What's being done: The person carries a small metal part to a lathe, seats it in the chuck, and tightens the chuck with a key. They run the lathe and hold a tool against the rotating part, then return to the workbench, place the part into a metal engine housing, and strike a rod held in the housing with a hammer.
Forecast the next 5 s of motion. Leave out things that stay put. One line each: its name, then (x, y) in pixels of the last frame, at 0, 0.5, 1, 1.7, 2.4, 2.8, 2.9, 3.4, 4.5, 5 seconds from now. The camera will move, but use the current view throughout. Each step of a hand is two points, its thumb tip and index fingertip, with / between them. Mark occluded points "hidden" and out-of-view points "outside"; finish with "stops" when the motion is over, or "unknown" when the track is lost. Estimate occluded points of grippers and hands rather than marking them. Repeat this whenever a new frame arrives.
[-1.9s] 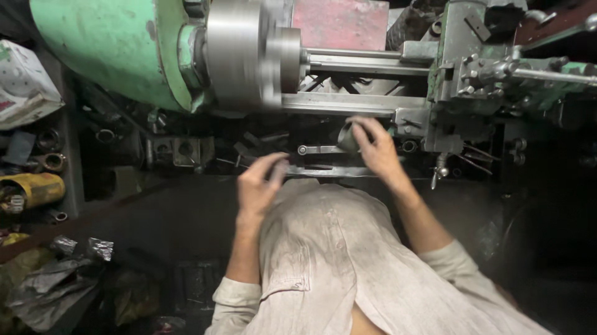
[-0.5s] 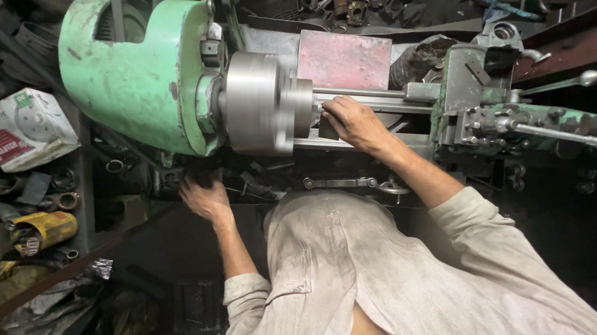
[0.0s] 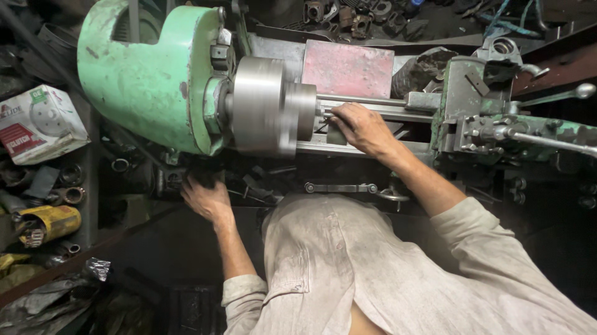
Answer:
dark piece of emery cloth: (336, 133) (334, 130) (330, 134) (348, 124) (328, 131) (340, 130) (354, 136) (339, 129) (329, 133) (331, 132)
right hand: (334, 122)/(334, 113) (332, 122)/(331, 111) (328, 122)/(328, 111) (345, 121)/(346, 110) (328, 122)/(326, 111) (340, 126)/(338, 115) (349, 135)/(345, 125) (336, 118)/(335, 110) (330, 122)/(328, 111) (331, 121)/(331, 111)

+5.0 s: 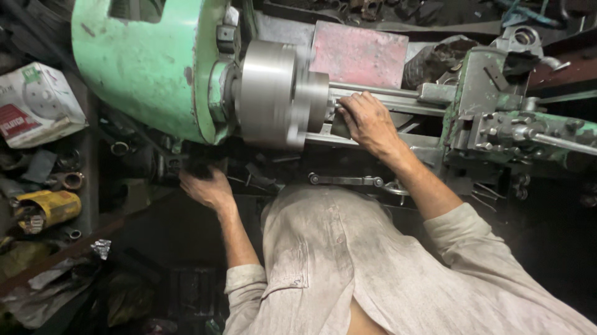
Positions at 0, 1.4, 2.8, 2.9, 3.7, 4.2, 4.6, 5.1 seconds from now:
T-handle chuck key: hidden hidden hidden hidden hidden (273, 194) (326, 150) (293, 138)
left hand: (209, 165)/(184, 162) (210, 164)/(187, 164) (225, 169)/(190, 160) (226, 168)/(192, 160) (186, 160)/(173, 153) (173, 172)/(161, 152) (225, 162)/(227, 154) (255, 94)/(259, 75)
right hand: (341, 112)/(341, 102) (339, 111)/(339, 101) (271, 156)/(262, 159) (264, 170)/(260, 165) (248, 181)/(246, 175) (284, 202)/(276, 191) (325, 160)/(327, 153) (296, 145)/(296, 134)

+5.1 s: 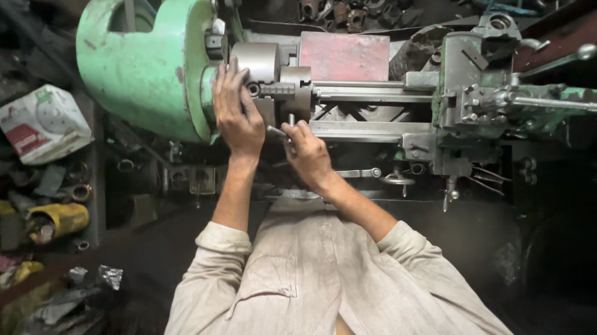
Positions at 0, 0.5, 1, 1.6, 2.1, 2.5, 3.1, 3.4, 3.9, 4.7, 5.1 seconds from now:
small cylindrical metal part: (322, 94) hidden hidden hidden (324, 88) (357, 95) (363, 193) (366, 197) hidden hidden hidden
T-handle chuck key: (285, 131) (291, 75) (294, 65) (288, 62) (292, 56) (253, 56) hidden hidden hidden hidden hidden
left hand: (243, 89)/(245, 72) (277, 71)/(281, 46) (289, 66)/(305, 45) (293, 65)/(302, 44) (305, 62)/(290, 51) (236, 69)/(238, 62) (262, 185)/(251, 177) (245, 226)/(228, 223) (318, 295)/(318, 300) outside outside
right hand: (288, 138)/(287, 126) (295, 92)/(297, 55) (304, 95)/(305, 63) (307, 47)/(312, 60) (324, 76)/(323, 71) (357, 97)/(353, 93) (367, 192)/(361, 194) (361, 204)/(363, 203) (344, 225)/(336, 218) (190, 275)/(182, 274) outside/(67, 331)

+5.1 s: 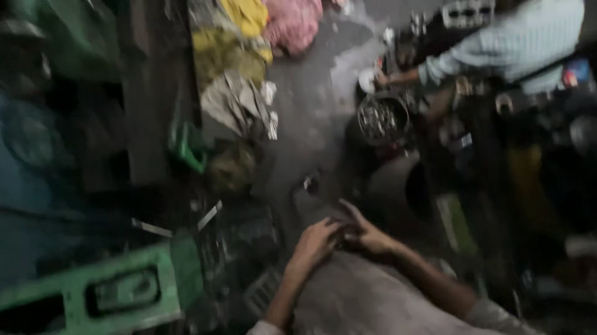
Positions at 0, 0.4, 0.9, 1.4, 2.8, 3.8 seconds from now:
small cylindrical metal part: hidden (305, 137) (295, 48) outside outside outside
left hand: (338, 235)/(343, 222) (299, 137)/(298, 130) (292, 43)/(297, 45) outside outside outside
right hand: (345, 237)/(342, 201) (318, 133)/(312, 121) (340, 42)/(336, 48) outside outside outside

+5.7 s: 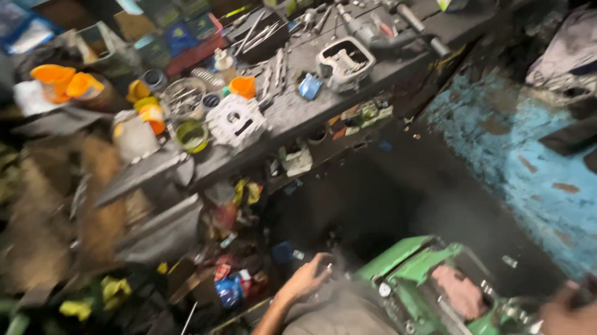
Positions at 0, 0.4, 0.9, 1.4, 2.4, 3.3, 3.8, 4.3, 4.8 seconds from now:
small cylindrical metal part: (328, 267) (340, 172) (318, 97) (327, 55) (329, 40) (332, 51) stops
left hand: (330, 271)/(330, 258) (339, 177)/(344, 172) (321, 100)/(321, 94) (323, 57)/(323, 54) (324, 44)/(323, 35) (332, 51)/(330, 46) (334, 58)/(333, 53) stops
right hand: (555, 262)/(562, 262) (449, 158)/(452, 149) (394, 183)/(392, 187) (414, 153)/(410, 159) (367, 59)/(369, 69) (358, 27)/(355, 29) (363, 34)/(361, 31) (358, 38)/(356, 35) (357, 39)/(354, 37)

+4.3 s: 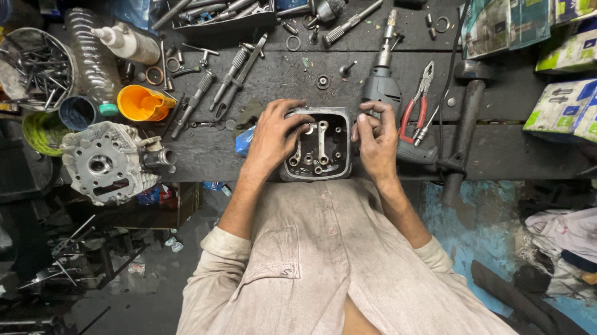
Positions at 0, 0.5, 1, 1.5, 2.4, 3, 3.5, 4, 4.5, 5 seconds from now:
left hand: (306, 128)/(309, 119) (305, 127)/(307, 117) (307, 127)/(306, 118) (307, 129)/(307, 120) (308, 128)/(308, 119) (308, 128)/(307, 116) (301, 119)/(300, 108) (310, 125)/(309, 118) stops
right hand: (361, 117)/(363, 108) (358, 117)/(360, 108) (355, 118)/(355, 111) (352, 118)/(353, 112) (353, 119)/(353, 113) stops

